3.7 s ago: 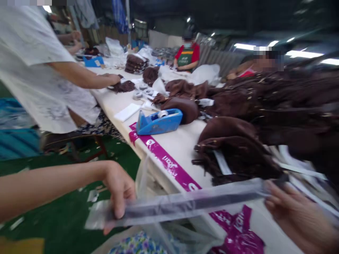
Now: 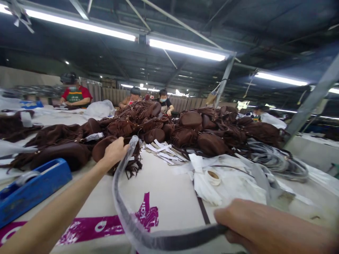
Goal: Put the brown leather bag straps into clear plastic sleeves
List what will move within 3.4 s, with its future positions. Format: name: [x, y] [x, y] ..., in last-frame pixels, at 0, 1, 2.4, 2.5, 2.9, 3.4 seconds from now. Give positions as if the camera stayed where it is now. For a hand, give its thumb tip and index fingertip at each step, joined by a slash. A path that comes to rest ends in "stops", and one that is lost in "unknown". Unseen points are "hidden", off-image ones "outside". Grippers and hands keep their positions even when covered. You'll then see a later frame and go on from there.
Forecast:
brown leather strap in clear plastic sleeve: [135, 233] [79, 200] [82, 199] [83, 198] [81, 198] [80, 197]
brown fringed leather bag: [117, 154] [123, 154] stops
left hand: [133, 145]/[132, 141] [151, 205]/[154, 203] [160, 200]/[160, 201] [162, 199]/[161, 201] [164, 199]/[164, 200] [155, 194]/[158, 191]
right hand: [221, 228]/[227, 227] [158, 192]/[160, 194] [168, 184]/[165, 186] [169, 184]/[166, 186] [163, 180]/[165, 190] [164, 187]/[160, 191]

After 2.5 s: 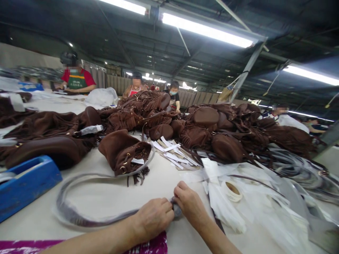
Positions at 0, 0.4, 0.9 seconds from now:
left hand: [170, 218]/[169, 220] [174, 219]/[173, 219] [162, 208]/[165, 205]
right hand: [178, 195]/[175, 198] [172, 191]/[174, 204] [173, 203]/[169, 208]

